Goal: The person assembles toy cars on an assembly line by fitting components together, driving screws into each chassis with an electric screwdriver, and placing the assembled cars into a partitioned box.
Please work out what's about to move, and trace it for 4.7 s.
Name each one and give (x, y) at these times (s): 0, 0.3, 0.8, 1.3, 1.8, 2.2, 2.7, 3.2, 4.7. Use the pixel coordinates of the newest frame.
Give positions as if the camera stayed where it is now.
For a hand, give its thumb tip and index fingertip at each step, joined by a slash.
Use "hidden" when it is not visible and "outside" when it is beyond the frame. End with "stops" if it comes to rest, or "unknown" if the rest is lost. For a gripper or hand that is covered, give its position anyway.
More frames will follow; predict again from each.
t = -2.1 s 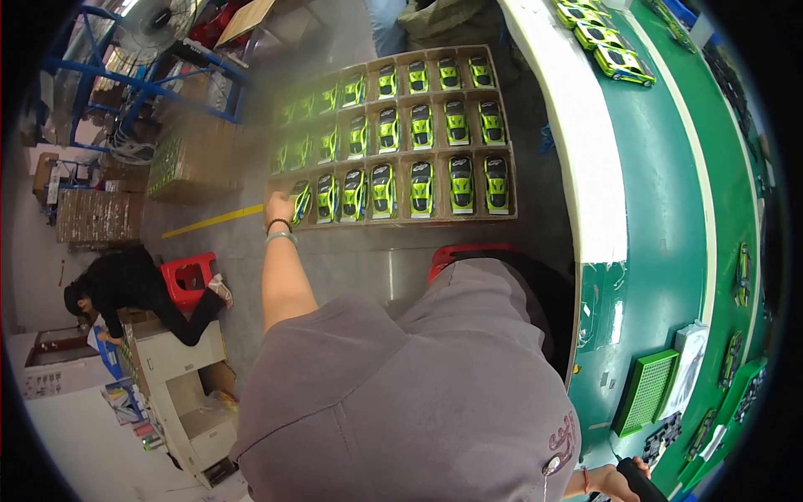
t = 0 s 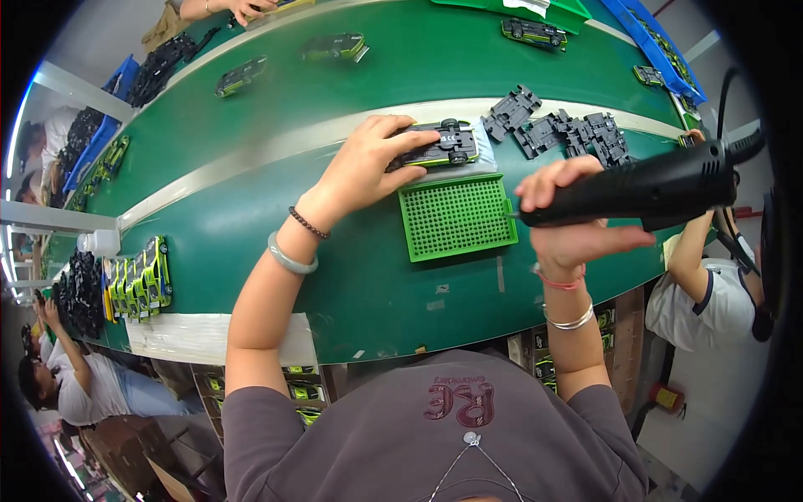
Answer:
black electric screwdriver: (634, 191) (539, 130) (522, 133) (520, 136) (591, 128) (582, 75) (530, 50) (585, 88) (488, 32)
lime green and black toy car: (429, 146) (428, 145) (429, 145) (428, 145) (428, 146) (432, 147) (431, 147) (433, 146) (411, 148)
left hand: (418, 171)/(435, 136) (424, 172)/(438, 137) (423, 173)/(437, 138) (421, 172)/(436, 138) (422, 174)/(438, 137) (421, 174)/(436, 140) (420, 172)/(435, 139) (421, 170)/(438, 136) (383, 177)/(382, 125)
right hand: (651, 252)/(563, 176) (569, 202)/(454, 158) (544, 201)/(442, 160) (531, 211)/(439, 165) (622, 198)/(495, 124) (618, 128)/(513, 79) (555, 77)/(477, 91) (624, 149)/(508, 90) (536, 98)/(398, 71)

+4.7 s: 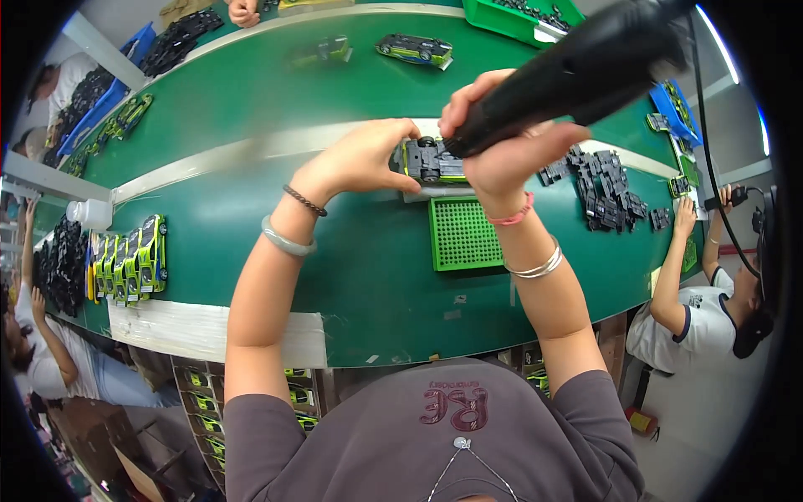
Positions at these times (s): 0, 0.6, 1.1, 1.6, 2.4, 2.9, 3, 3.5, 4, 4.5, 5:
black electric screwdriver: (565, 78) (480, 56) (442, 53) (615, 106) (621, 201) (619, 196) (616, 186) (555, 231) (562, 250) stops
lime green and black toy car: (443, 161) (446, 162) (446, 164) (451, 153) (392, 91) (311, 95) (257, 101) (368, 139) (475, 192) (456, 182) (460, 186)
left hand: (412, 185)/(417, 134) (417, 191)/(424, 141) (413, 193)/(411, 149) (409, 177)/(410, 130) (414, 82)/(406, 63) (299, 113)/(318, 81) (253, 118)/(266, 85) (361, 121)/(377, 113) (476, 183)/(481, 167) (458, 166)/(468, 154) (443, 161)/(462, 150)
right hand: (599, 144)/(466, 88) (499, 112)/(419, 104) (462, 100)/(402, 114) (641, 157)/(540, 109) (628, 237)/(576, 205) (628, 229)/(579, 200) (623, 214)/(579, 197) (563, 250)/(583, 251) (488, 183)/(464, 168) (508, 212)/(560, 145) (496, 178)/(513, 156)

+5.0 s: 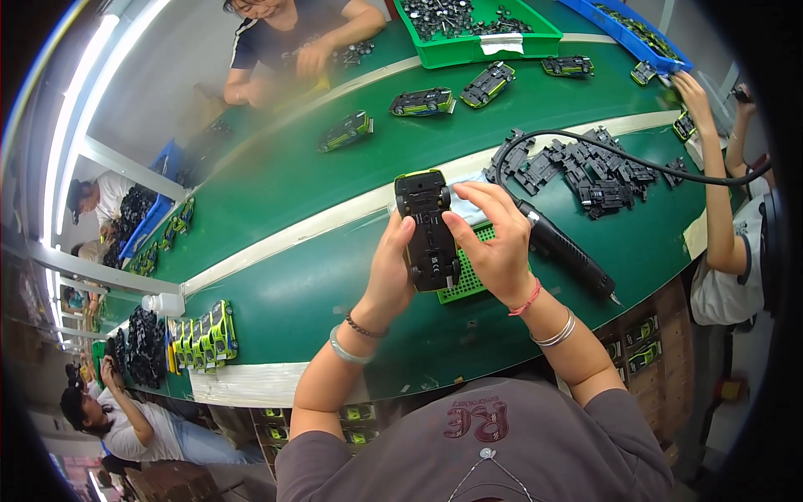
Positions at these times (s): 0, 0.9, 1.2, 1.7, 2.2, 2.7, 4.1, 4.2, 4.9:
black electric screwdriver: (567, 251) (567, 251) (567, 251) (567, 251) (567, 251) (567, 251) (554, 232) (567, 223) (620, 223)
lime green and black toy car: (427, 230) (415, 220) (391, 207) (301, 195) (432, 143) (197, 444) hidden hidden hidden
lime green and black toy car: (422, 103) (422, 103) (422, 103) (422, 103) (422, 103) (422, 103) (422, 103) (422, 103) (456, 97)
left hand: (406, 215)/(428, 198) (360, 201)/(424, 191) (344, 196)/(398, 177) (306, 206)/(303, 184) (428, 163)/(433, 135) (207, 453)/(187, 443) (231, 437)/(224, 434) (219, 363)/(211, 353) (456, 111)/(457, 89)
right hand: (450, 214)/(460, 189) (494, 312)/(486, 230) (472, 345)/(472, 282) (610, 250)/(607, 253) (609, 248)/(604, 251) (616, 214)/(608, 204) (569, 252)/(584, 226) (573, 249)/(586, 229) (595, 257)/(582, 230)

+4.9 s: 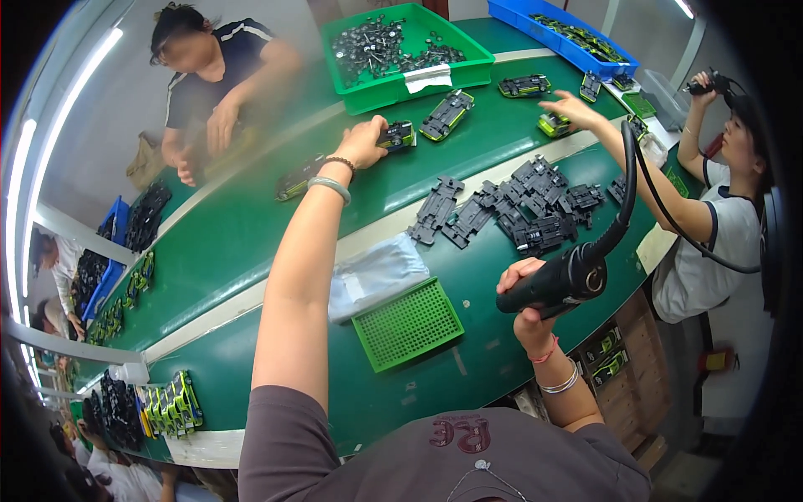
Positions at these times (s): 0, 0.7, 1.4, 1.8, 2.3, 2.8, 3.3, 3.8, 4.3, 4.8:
black electric screwdriver: (555, 280) (564, 282) (423, 274) (420, 276) (396, 278) (443, 196) (401, 183) (387, 191) (408, 271) (395, 269)
lime green and black toy car: (386, 139) (363, 280) (354, 284) stops
left hand: (386, 155)/(386, 132) (371, 291)/(371, 259) stops
right hand: (527, 319)/(516, 284) (580, 333)/(518, 268) (468, 319)/(392, 285) (464, 318)/(390, 285) (413, 337)/(373, 296) (517, 223)/(411, 195) (435, 202)/(385, 213) (419, 207)/(383, 207) (460, 309)/(382, 283) (426, 315)/(373, 284)

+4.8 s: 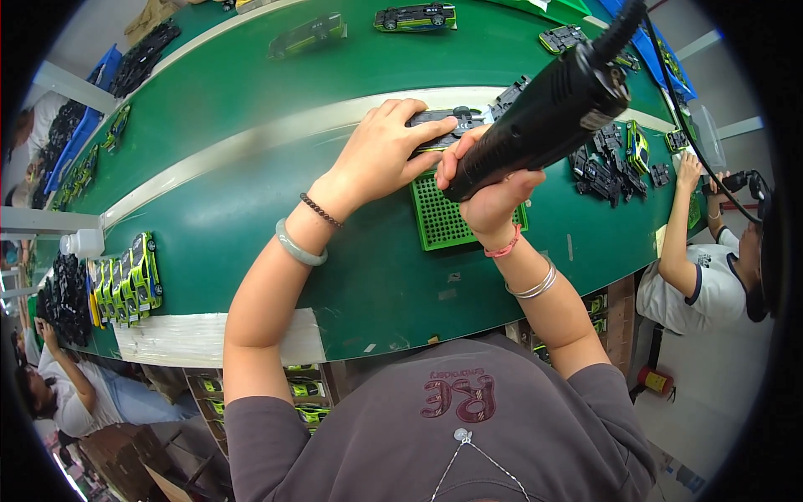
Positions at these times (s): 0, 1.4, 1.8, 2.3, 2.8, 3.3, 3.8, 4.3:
black electric screwdriver: (540, 123) (536, 12) (564, 17) (589, 69) (637, 178) (620, 180) (618, 184) (613, 181)
lime green and black toy car: (445, 131) (415, 136) (421, 137) (423, 132) (291, 118) (278, 194) (255, 200) (226, 196)
left hand: (434, 155)/(450, 123) (404, 139)/(398, 122) (407, 136)/(408, 122) (387, 153)/(390, 111) (283, 163)/(293, 67) (264, 212)/(285, 157) (245, 231)/(252, 174) (212, 198)/(233, 165)
right hand: (554, 185)/(460, 143) (587, 92)/(421, 42) (614, 108)/(432, 43) (640, 153)/(495, 80) (681, 232)/(602, 153) (674, 229)/(599, 156) (670, 228)/(589, 162) (666, 222)/(583, 162)

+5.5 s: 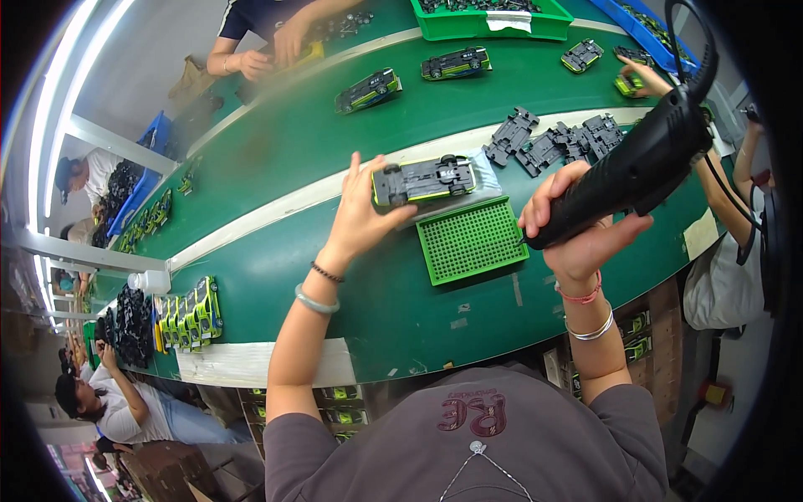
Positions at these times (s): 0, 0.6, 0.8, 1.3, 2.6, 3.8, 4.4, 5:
black electric screwdriver: (621, 173) (485, 172) (452, 173) (529, 80) (508, 77) (595, 161) (572, 154) (446, 142)
left hand: (411, 214)/(386, 166) (499, 234)/(483, 162) (472, 249)/(446, 134) (426, 207)/(422, 168) (429, 208)/(428, 178) (389, 213)/(383, 180) (389, 210)/(390, 185) (388, 210)/(389, 191)
right hand: (661, 225)/(557, 191) (518, 250)/(466, 217) (481, 259)/(445, 213) (554, 126)/(477, 111) (526, 107)/(469, 121) (627, 192)/(564, 184) (595, 180)/(556, 187) (469, 190)/(474, 163)

